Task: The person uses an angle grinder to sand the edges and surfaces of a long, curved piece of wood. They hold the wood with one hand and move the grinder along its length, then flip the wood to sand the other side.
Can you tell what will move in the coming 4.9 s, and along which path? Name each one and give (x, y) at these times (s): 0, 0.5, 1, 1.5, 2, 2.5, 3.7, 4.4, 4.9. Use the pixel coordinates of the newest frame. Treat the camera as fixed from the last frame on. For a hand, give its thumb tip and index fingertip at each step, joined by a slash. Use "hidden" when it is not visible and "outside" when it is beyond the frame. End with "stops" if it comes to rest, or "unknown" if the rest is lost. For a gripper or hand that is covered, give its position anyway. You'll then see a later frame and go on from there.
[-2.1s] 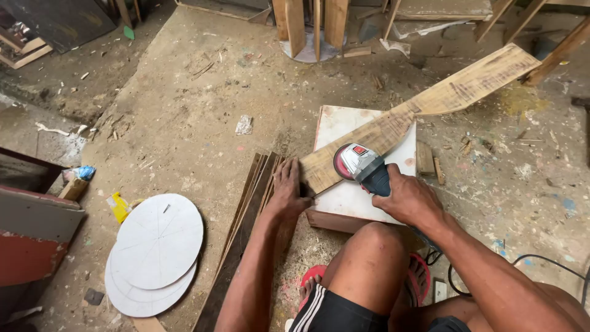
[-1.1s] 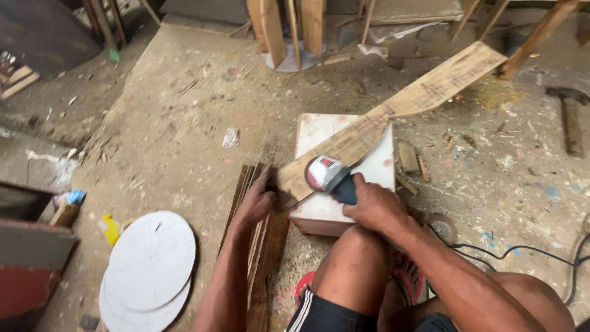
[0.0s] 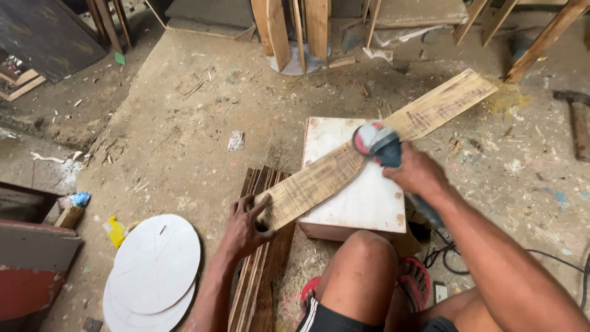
long curved wooden plank: (369, 145) (357, 152) (368, 142) (369, 141) (368, 147) (367, 138) (366, 137) (185, 58) (248, 175)
blue and silver angle grinder: (392, 159) (359, 159) (336, 174) (366, 174) (393, 175) (375, 171) (514, 145) outside (488, 166)
left hand: (277, 234)/(269, 197) (277, 236)/(270, 199) (277, 235)/(256, 190) (280, 236)/(259, 191) (278, 237)/(259, 195) (279, 237)/(260, 195) (346, 174)/(323, 145) (220, 63)/(211, 73) (269, 171)/(262, 180)
right hand: (381, 171)/(401, 157) (349, 174)/(368, 152) (331, 189)/(344, 169) (361, 190)/(376, 171) (383, 192)/(403, 176) (370, 188)/(385, 168) (500, 138)/(511, 126) outside/(586, 117) (462, 172)/(478, 154)

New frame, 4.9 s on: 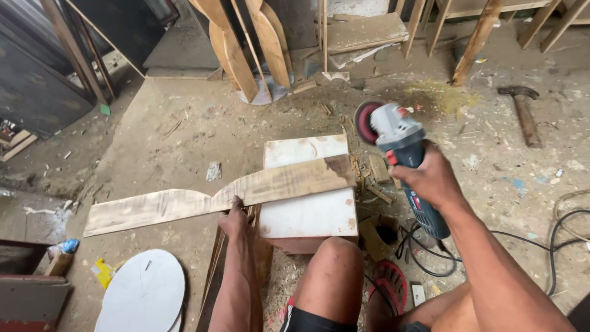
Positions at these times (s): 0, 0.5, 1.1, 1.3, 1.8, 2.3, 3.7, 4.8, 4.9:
long curved wooden plank: (217, 203) (224, 216) (228, 225) (228, 224) (228, 228) (226, 228) stops
blue and silver angle grinder: (411, 166) (363, 175) (358, 160) (364, 152) (350, 153) (361, 149) (374, 163) (389, 168) (391, 169)
left hand: (236, 196)/(232, 206) (255, 205)/(250, 218) (254, 206)/(244, 227) (255, 207)/(252, 222) (256, 212)/(258, 227) (254, 210)/(256, 227) (249, 212)/(253, 216) (250, 219)/(256, 225) (251, 218)/(257, 222)
right hand: (390, 174)/(404, 156) (355, 188)/(376, 170) (346, 173)/(369, 158) (350, 164)/(373, 148) (340, 165)/(360, 150) (347, 161)/(370, 145) (360, 173)/(382, 158) (379, 184)/(394, 165) (381, 186)/(390, 168)

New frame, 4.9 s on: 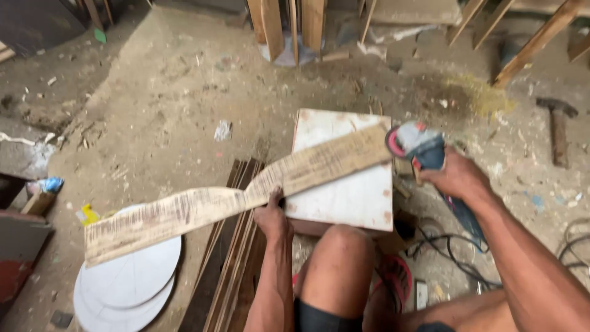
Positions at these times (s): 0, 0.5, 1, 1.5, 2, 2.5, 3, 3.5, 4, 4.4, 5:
long curved wooden plank: (245, 199) (244, 197) (245, 200) (244, 202) (246, 204) (237, 211) (293, 175) (331, 168) (323, 169) (322, 176) (323, 177)
blue and silver angle grinder: (437, 164) (441, 165) (427, 144) (416, 138) (422, 133) (462, 154) (518, 182) (543, 179) (518, 163) (470, 152) (448, 171)
left hand: (277, 190)/(281, 194) (277, 188)/(273, 199) (277, 189)/(274, 202) (275, 188)/(275, 203) (275, 195)/(275, 201) (266, 205)/(269, 216) (319, 172)/(319, 169) (346, 177)/(343, 176) (286, 182)/(278, 159) (305, 181)/(301, 177) (308, 176)/(304, 177)
right hand: (423, 181)/(435, 163) (426, 175)/(438, 160) (411, 151)/(430, 141) (397, 146)/(420, 133) (405, 138)/(423, 132) unknown

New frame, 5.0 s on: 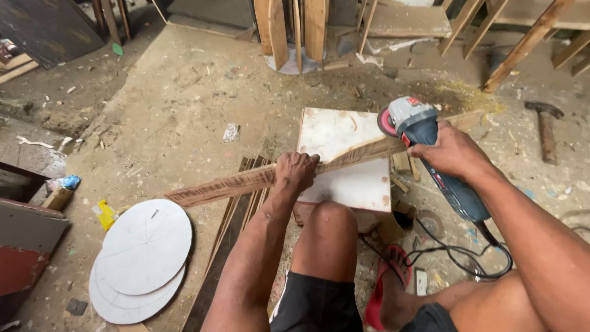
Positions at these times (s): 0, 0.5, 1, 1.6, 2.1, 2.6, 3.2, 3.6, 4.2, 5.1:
blue and silver angle grinder: (433, 152) (444, 150) (436, 156) (434, 158) (436, 156) (430, 158) (453, 155) (505, 142) (530, 136) (483, 148)
right hand: (414, 152)/(430, 147) (423, 149)/(450, 139) (415, 153)/(441, 142) (412, 153)/(436, 142) (411, 154)/(442, 145) (410, 156)/(437, 145) (431, 152)/(460, 142) (484, 136)/(511, 130) (509, 125)/(522, 127) (462, 139)/(487, 134)

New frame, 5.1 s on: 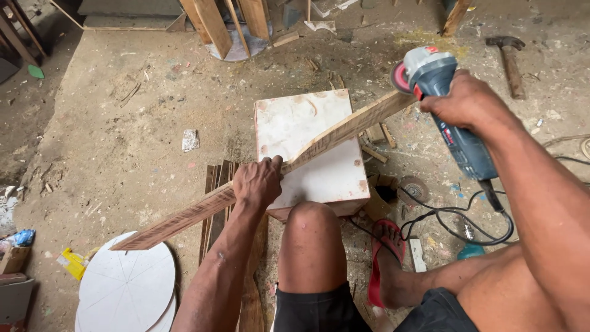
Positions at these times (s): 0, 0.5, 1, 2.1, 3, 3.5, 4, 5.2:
blue and silver angle grinder: (447, 111) (378, 144) (436, 111) (502, 80) (402, 135) (397, 143) (405, 139) (393, 135)
right hand: (423, 106)/(448, 93) (362, 146)/(383, 125) (408, 114)/(440, 97) (477, 76)/(499, 69) (379, 135)/(401, 119) (376, 143)/(397, 127) (382, 137)/(404, 120) (371, 139)/(394, 117)

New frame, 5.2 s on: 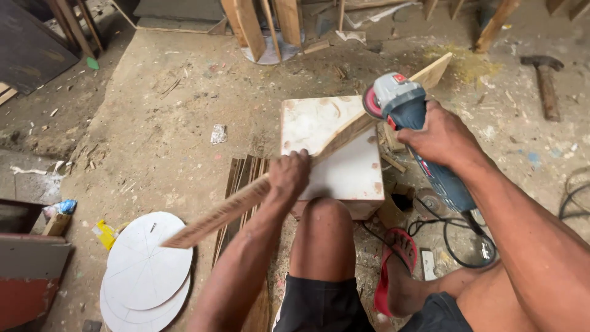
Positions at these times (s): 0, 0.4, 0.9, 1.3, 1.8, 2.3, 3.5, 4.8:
blue and silver angle grinder: (419, 136) (422, 131) (409, 134) (377, 142) (349, 151) (340, 153) (350, 143) (415, 116)
left hand: (304, 169)/(300, 162) (272, 180)/(270, 174) (277, 182)/(279, 181) (278, 183)/(281, 180) (278, 178)/(278, 179) (278, 178)/(278, 180) (276, 181)/(276, 182) (276, 187)/(280, 183)
right hand: (396, 138)/(422, 120) (398, 127)/(420, 116) (390, 135)/(414, 117) (368, 151)/(386, 128) (349, 168)/(359, 130) (342, 169)/(347, 125) (353, 163)/(362, 128) (396, 118)/(416, 100)

